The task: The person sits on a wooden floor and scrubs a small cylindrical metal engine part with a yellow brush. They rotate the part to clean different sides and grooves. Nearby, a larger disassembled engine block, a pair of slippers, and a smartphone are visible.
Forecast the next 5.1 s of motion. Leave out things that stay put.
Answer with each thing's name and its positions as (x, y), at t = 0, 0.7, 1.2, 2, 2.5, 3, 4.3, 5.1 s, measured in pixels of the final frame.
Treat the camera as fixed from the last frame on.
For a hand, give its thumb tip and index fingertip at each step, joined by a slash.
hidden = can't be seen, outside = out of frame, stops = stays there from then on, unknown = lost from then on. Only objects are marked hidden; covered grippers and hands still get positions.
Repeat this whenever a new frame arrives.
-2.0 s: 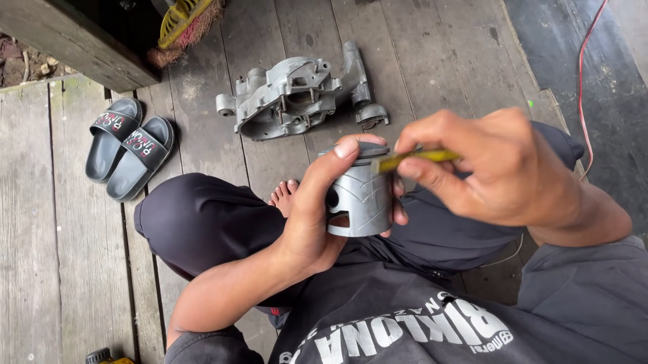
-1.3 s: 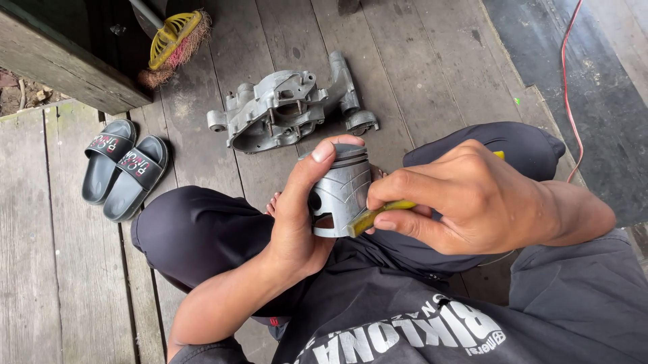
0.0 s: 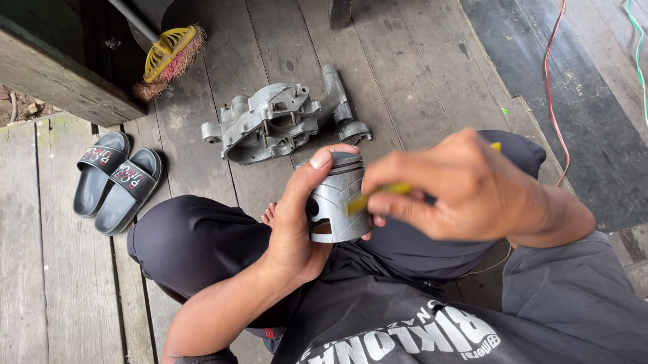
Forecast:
small yellow brush: (395, 190) (392, 172) (396, 179) (388, 211) (393, 188) (398, 177) (389, 196) (388, 189)
right hand: (370, 208)/(370, 190) (367, 188)/(372, 169) (374, 196)/(375, 177) (370, 225)/(369, 213) (370, 200)/(369, 189) (381, 188)/(383, 174) (366, 211)/(365, 197) (364, 206)/(370, 189)

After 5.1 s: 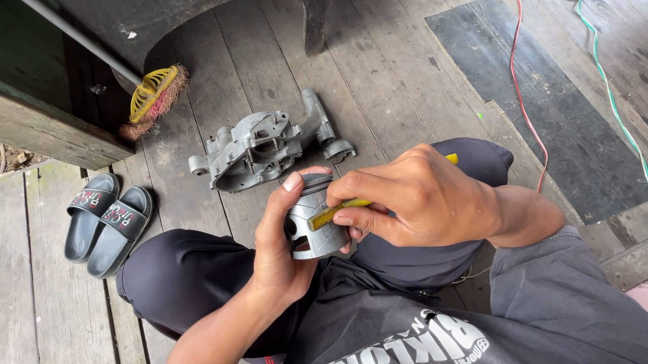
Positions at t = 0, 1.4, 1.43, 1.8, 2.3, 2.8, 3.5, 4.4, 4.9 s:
small yellow brush: (356, 203) (359, 211) (359, 211) (359, 211) (360, 201) (359, 216) (361, 203) (362, 188) (359, 212)
right hand: (336, 220)/(339, 205) (344, 229)/(345, 213) (344, 228)/(345, 213) (344, 228)/(345, 213) (343, 219)/(344, 201) (342, 230)/(343, 217) (342, 220)/(345, 206) (342, 199)/(342, 189) (343, 226)/(340, 216)

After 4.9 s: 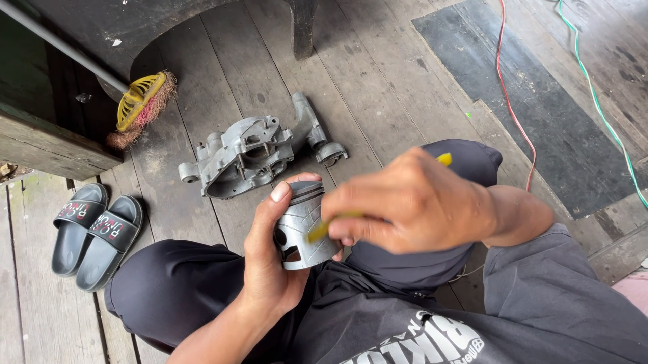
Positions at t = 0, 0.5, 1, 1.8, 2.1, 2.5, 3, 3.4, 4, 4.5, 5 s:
small yellow brush: (348, 215) (337, 237) (350, 197) (348, 210) (350, 213) (332, 210) (337, 201) (335, 200) (341, 199) (346, 217) (334, 240)
left hand: (281, 190)/(320, 177) (280, 189)/(319, 176) (280, 189)/(320, 177) (281, 191)/(319, 179) (282, 190)/(320, 179) (281, 191)/(317, 179) (271, 199)/(309, 181) (269, 190)/(304, 175) (277, 190)/(312, 180) (282, 195)/(321, 182) (277, 194)/(315, 181)
right hand: (333, 231)/(330, 221) (331, 248)/(335, 237) (332, 211)/(329, 197) (330, 225)/(329, 216) (334, 228)/(331, 215) (335, 214)/(327, 201) (325, 211)/(323, 198) (323, 208)/(327, 198) (326, 208)/(327, 198) (327, 232)/(326, 223) (325, 252)/(324, 239)

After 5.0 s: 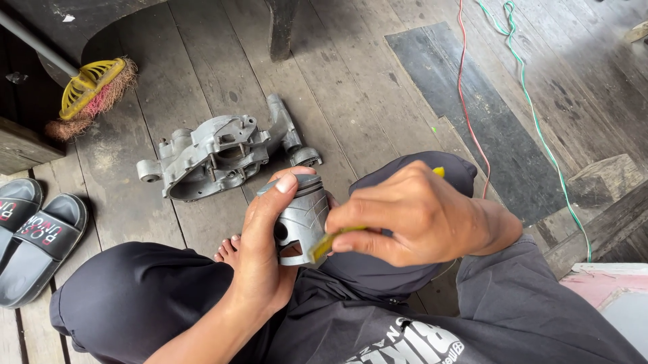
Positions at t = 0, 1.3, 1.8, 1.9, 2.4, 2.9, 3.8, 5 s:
small yellow brush: (346, 232) (354, 193) (344, 232) (355, 196) (348, 236) (350, 197) (348, 197) (342, 215)
right hand: (336, 244)/(337, 231) (335, 207)/(337, 194) (333, 246)/(334, 232) (335, 208)/(337, 192) (335, 250)/(335, 236) (333, 206)/(335, 195) (334, 210)/(333, 197) (337, 224)/(332, 209)

